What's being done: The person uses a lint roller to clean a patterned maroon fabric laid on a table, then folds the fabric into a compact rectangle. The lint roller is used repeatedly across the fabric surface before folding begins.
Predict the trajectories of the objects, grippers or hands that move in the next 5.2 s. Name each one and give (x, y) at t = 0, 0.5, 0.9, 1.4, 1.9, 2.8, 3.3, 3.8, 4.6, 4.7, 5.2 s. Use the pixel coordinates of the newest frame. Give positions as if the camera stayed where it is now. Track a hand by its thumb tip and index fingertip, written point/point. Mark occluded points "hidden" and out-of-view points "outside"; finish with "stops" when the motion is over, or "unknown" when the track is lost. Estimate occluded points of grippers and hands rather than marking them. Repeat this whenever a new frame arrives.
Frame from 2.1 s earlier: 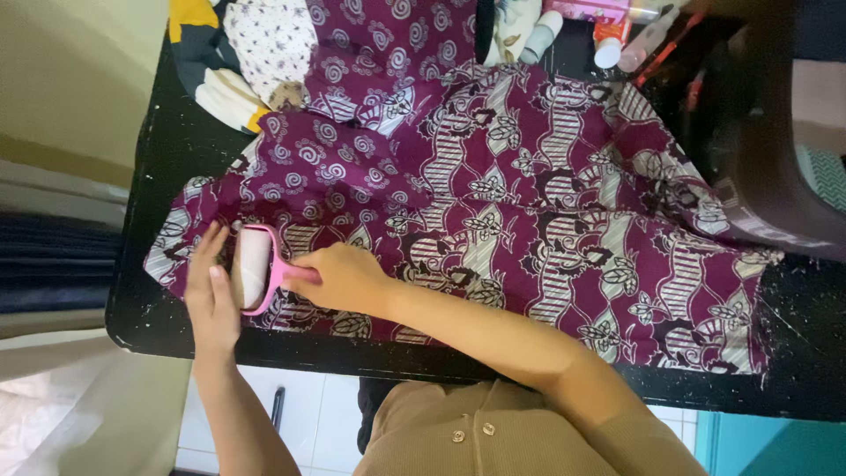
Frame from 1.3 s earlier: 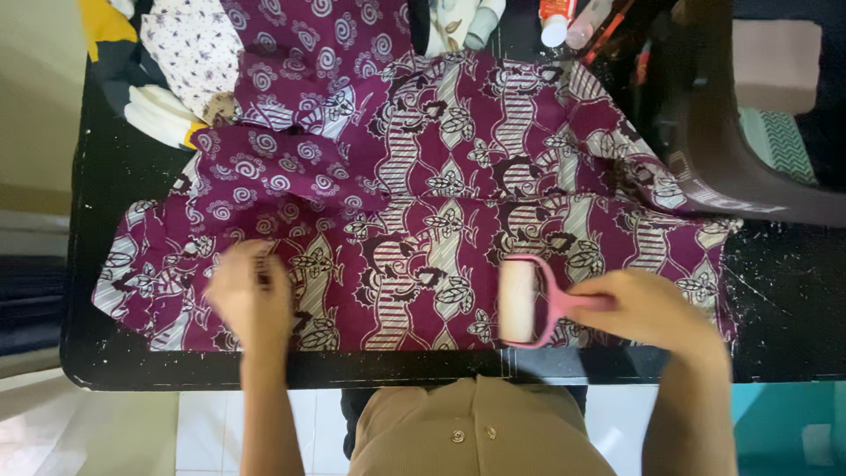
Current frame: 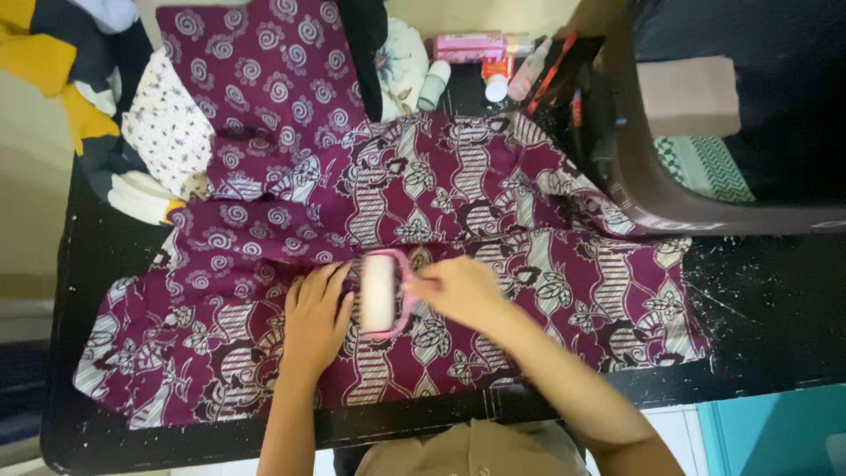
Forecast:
pink lint roller: (391, 292) (564, 278) (517, 289) (522, 302) (580, 319) (672, 319) (480, 309) (672, 302) (596, 274) (641, 279) (618, 306)
left hand: (349, 296)/(344, 263) (348, 295)/(345, 261) (393, 287)/(391, 257) (403, 289)/(403, 248) (402, 289)/(402, 248) (409, 289)/(402, 248) stops
right hand: (406, 288)/(417, 284) (582, 274)/(588, 273) (530, 283)/(529, 276) (541, 302)/(546, 306) (598, 318)/(594, 308) (691, 313)/(701, 319) (501, 301)/(502, 293) (698, 304)/(705, 296) (621, 275)/(619, 274) (667, 283)/(672, 280) (638, 299)/(645, 300)

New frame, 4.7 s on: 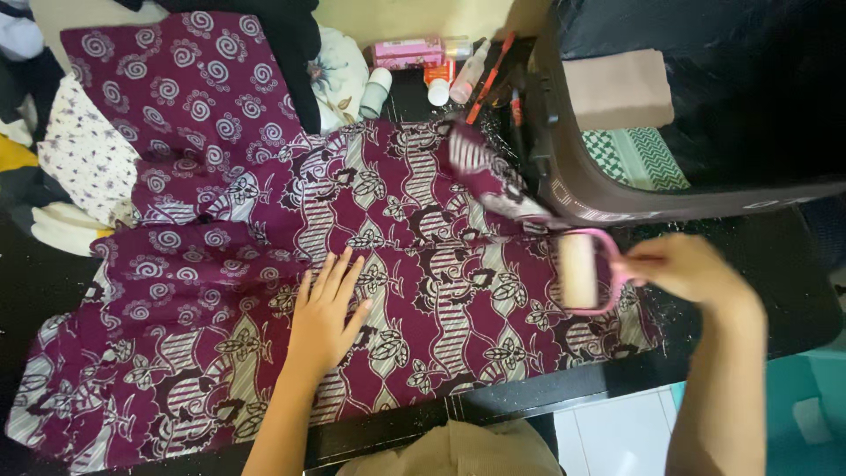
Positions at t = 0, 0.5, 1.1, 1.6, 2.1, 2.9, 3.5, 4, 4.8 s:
pink lint roller: (592, 271) (572, 299) (469, 327) (470, 325) (470, 325) (601, 306) (421, 325) (594, 312) (382, 345)
left hand: (369, 301)/(357, 258) (368, 299)/(356, 258) (366, 302)/(354, 259) (366, 302)/(355, 259) (366, 301)/(355, 259) (365, 300)/(353, 257) (359, 305)/(351, 262) (188, 364)/(159, 334) (128, 378)/(83, 378)
right hand: (617, 273)/(623, 269) (591, 291)/(598, 290) (544, 269)/(544, 269) (602, 253)/(608, 244) (554, 274)/(554, 241) (631, 305)/(639, 302) (449, 329)/(464, 324) (619, 309)/(641, 320) (402, 349)/(423, 342)

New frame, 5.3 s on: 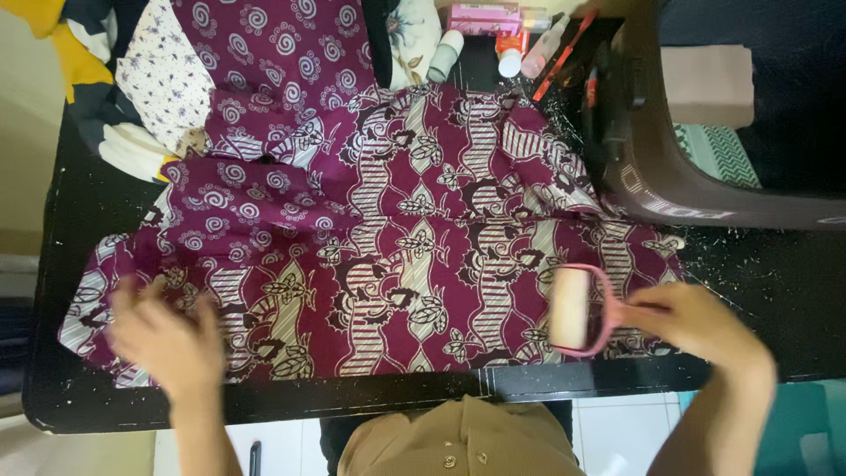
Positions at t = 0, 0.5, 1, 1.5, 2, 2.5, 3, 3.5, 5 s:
pink lint roller: (586, 309) (439, 275) (579, 284) (423, 258) (602, 281) (443, 256) (674, 288) (492, 273) (622, 295)
left hand: (202, 296)/(161, 289) (384, 229)/(387, 208) (378, 230)/(381, 221) (377, 231)/(377, 221) (389, 240)/(377, 218) (391, 239)/(381, 216) (399, 246)/(384, 215) (436, 292)/(433, 249) (284, 293)/(240, 257)
right hand: (611, 312)/(617, 313) (464, 279)/(471, 270) (601, 284)/(612, 288) (444, 260)/(455, 263) (626, 280)/(633, 285) (464, 257)/(469, 252) (701, 283)/(721, 290) (510, 277)/(529, 271) (642, 294)/(663, 305)

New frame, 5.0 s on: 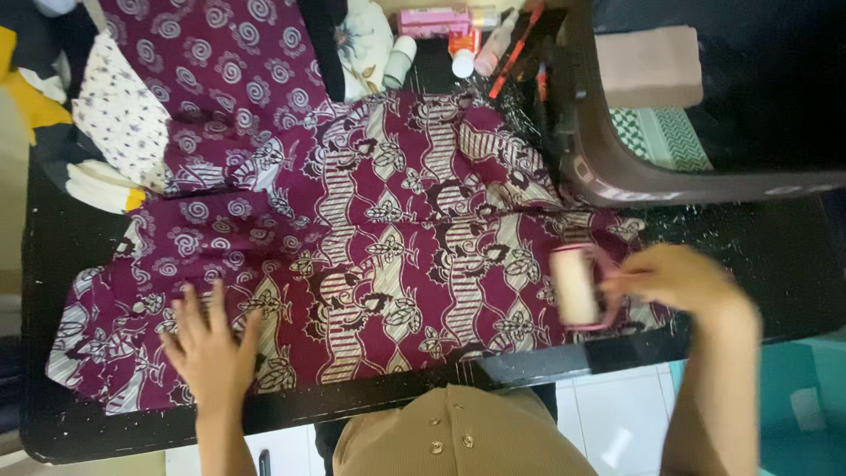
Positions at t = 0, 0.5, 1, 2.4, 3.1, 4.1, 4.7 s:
pink lint roller: (588, 286) (559, 283) (600, 286) (424, 312) (149, 354) (388, 271) (514, 256)
left hand: (257, 312)/(212, 281) (232, 308)/(187, 282) (197, 322)/(148, 301) (135, 336)/(124, 345) (87, 383)/(108, 327) (181, 331)/(129, 307) (183, 330)/(131, 304)
right hand: (606, 284)/(628, 293) (576, 286)/(596, 290) (611, 286)/(628, 287) (459, 328)/(424, 307) (192, 354)/(147, 342) (428, 285)/(405, 262) (561, 275)/(540, 253)

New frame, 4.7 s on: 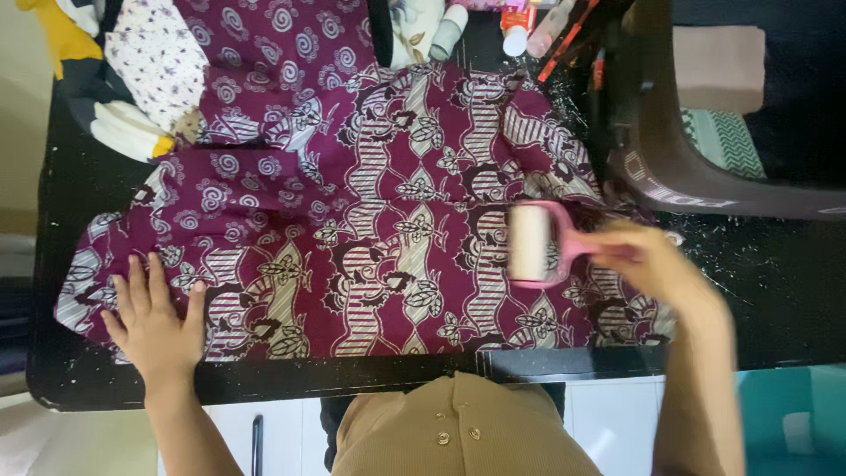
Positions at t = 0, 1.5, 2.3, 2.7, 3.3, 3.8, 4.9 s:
pink lint roller: (545, 243) (399, 268) (383, 269) (565, 275) (406, 302) (532, 302) (505, 289)
left hand: (203, 285)/(150, 254) (333, 253)/(330, 216) stops
right hand: (596, 266)/(577, 241) (612, 236)/(616, 220) (403, 278)/(415, 259) (590, 281)/(586, 273) (426, 304)/(429, 291) (562, 305)/(563, 308) (531, 290)/(535, 292)

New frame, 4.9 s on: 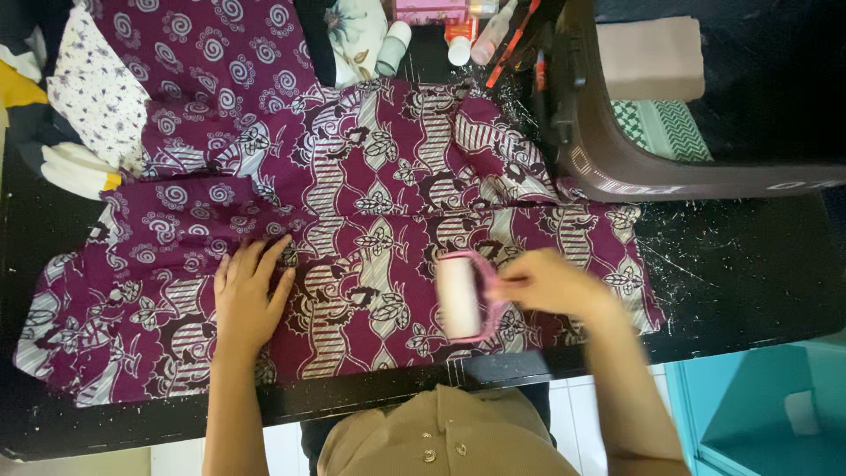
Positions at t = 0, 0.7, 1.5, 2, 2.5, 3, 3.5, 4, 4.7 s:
pink lint roller: (472, 296) (510, 276) (622, 249) (486, 247) (434, 256) (503, 256) (307, 267) (538, 273) (312, 300)
left hand: (291, 271)/(283, 236) (290, 271)/(282, 237) (290, 270)/(284, 236) (291, 273)/(283, 238) (275, 293)/(259, 254) (152, 327)/(106, 300) (140, 326)/(98, 316) (109, 333)/(96, 340) (94, 331)/(89, 350)
right hand: (493, 295)/(499, 297) (532, 279)/(534, 281) (645, 247)/(659, 259) (504, 248)/(508, 244) (449, 258)/(460, 262) (512, 258)/(524, 257) (311, 268)/(329, 265) (551, 274)/(578, 291) (325, 306)/(347, 300)

